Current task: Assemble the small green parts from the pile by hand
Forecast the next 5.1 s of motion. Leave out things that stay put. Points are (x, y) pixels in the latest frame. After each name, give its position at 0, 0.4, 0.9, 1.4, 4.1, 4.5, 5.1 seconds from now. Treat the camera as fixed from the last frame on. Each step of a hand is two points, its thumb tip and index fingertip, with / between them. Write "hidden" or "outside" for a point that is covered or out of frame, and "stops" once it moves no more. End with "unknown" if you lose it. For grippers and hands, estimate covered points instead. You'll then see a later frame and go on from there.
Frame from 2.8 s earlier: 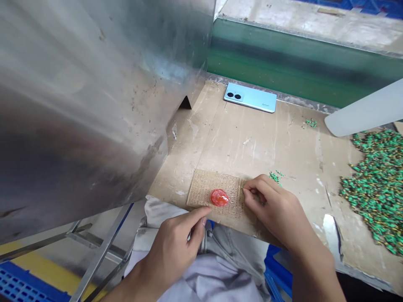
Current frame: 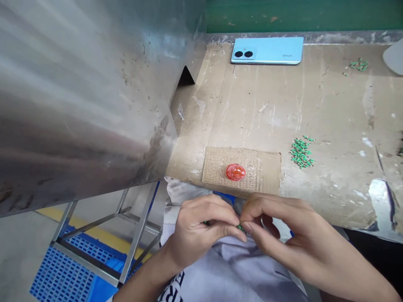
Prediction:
handful of green and gold parts: (207, 223) (207, 224) (208, 225) (208, 224) hidden (222, 207) (216, 205)
left hand: (253, 236)/(242, 229) (251, 237)/(239, 233) (256, 236)/(246, 226) (235, 224)/(241, 225) unknown
right hand: (243, 223)/(247, 238) (242, 231)/(243, 242) (251, 232)/(247, 235) (261, 235)/(241, 238) (286, 188)/(279, 195) (254, 210)/(244, 210) (260, 185)/(256, 191)

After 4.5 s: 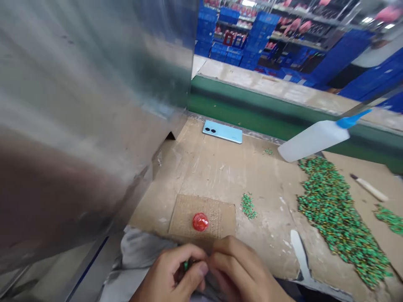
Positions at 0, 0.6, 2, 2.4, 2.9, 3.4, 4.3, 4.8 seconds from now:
handful of green and gold parts: (186, 267) (180, 265) (177, 254) (178, 252) (177, 253) (178, 253) (177, 257) (176, 260)
small green pin: hidden (214, 234) (221, 216) (208, 223) (226, 213) (225, 214) (218, 259) (209, 257)
left hand: (209, 264)/(208, 280) (203, 262)/(207, 266) (183, 252)/(193, 235) (184, 251)/(194, 232) (184, 251)/(193, 236) (184, 248)/(192, 235) (195, 271)/(190, 273) (203, 270)/(197, 253)
right hand: (214, 267)/(206, 268) (219, 238)/(216, 245) (224, 218)/(223, 224) (211, 226)/(209, 231) (228, 215)/(228, 221) (228, 214)/(229, 220) (222, 259)/(219, 264) (213, 264)/(209, 265)

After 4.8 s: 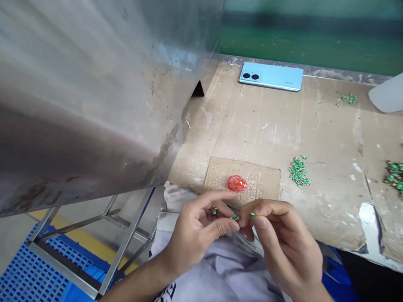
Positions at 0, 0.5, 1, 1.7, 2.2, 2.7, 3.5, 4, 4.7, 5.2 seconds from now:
handful of green and gold parts: (214, 211) (216, 213) hidden hidden hidden hidden (213, 217) (214, 221) (223, 214) (228, 221)
small green pin: (253, 214) (252, 221) (241, 227) (241, 232) (241, 235) (247, 230) (236, 227) (240, 229) hidden hidden
left hand: (244, 223)/(237, 208) (239, 217)/(230, 215) (246, 234)/(243, 224) (249, 235)/(244, 231) (249, 238)/(240, 237) (249, 236)/(246, 226) (230, 224)/(237, 231) (235, 229)/(245, 231) (234, 217)/(229, 206) (233, 210)/(230, 215)
right hand: (257, 220)/(253, 221) (253, 224)/(253, 228) (244, 225)/(243, 232) (243, 227)/(241, 234) (244, 231)/(239, 237) (250, 235)/(247, 236) (247, 234)/(235, 236) (249, 236)/(237, 236) (318, 181)/(311, 179) (318, 182)/(315, 184)

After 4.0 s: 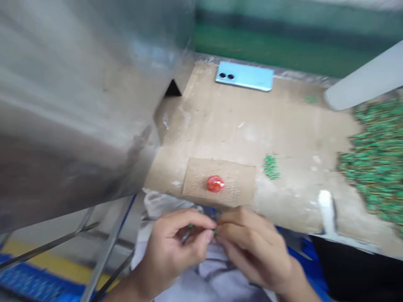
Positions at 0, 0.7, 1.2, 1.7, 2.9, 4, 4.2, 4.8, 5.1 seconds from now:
handful of green and gold parts: (190, 227) (197, 220) (204, 225) (210, 230) hidden hidden hidden hidden hidden
small green pin: hidden hidden hidden hidden (220, 188) (241, 200) (239, 202) (237, 202) (242, 202)
left hand: (212, 232)/(219, 233) (207, 222)/(204, 210) (206, 214)/(206, 218) (228, 224)/(238, 226) (204, 212)/(212, 200) (201, 209)/(211, 200) stops
right hand: (224, 238)/(212, 240) (285, 175)/(280, 173) (285, 176)/(283, 178) (254, 224)/(243, 222) (223, 190)/(222, 192) (245, 203)/(244, 206) (243, 205)/(243, 208) (241, 205)/(242, 208) (245, 205)/(246, 210)

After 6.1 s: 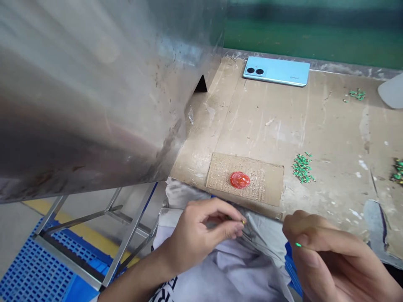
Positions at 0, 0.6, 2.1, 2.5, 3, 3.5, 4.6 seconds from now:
handful of green and gold parts: (243, 223) (243, 221) (244, 230) (243, 233) (243, 235) (240, 230) (240, 233)
small green pin: (298, 245) (277, 231) (246, 232) (245, 235) (246, 236) (244, 231) (243, 234)
left hand: (247, 226)/(248, 219) (250, 224)/(254, 216) (255, 234)/(252, 230) (255, 238)/(246, 235) (251, 234)/(242, 237) (247, 235)/(239, 233) (248, 237)/(239, 237)
right hand: (297, 249)/(296, 248) (270, 232)/(276, 233) (247, 228)/(247, 237) (246, 231)/(246, 243) (244, 239)/(245, 242) (244, 237)/(242, 234) (240, 241)/(239, 239)

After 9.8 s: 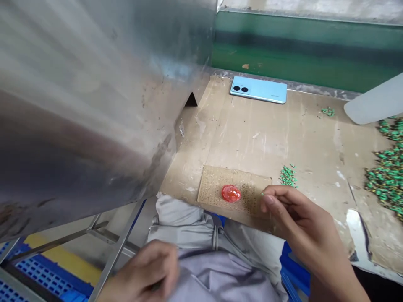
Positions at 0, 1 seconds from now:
left hand: (187, 256)/(185, 283) (201, 215)/(202, 201)
right hand: (266, 196)/(263, 207) (246, 196)/(240, 197)

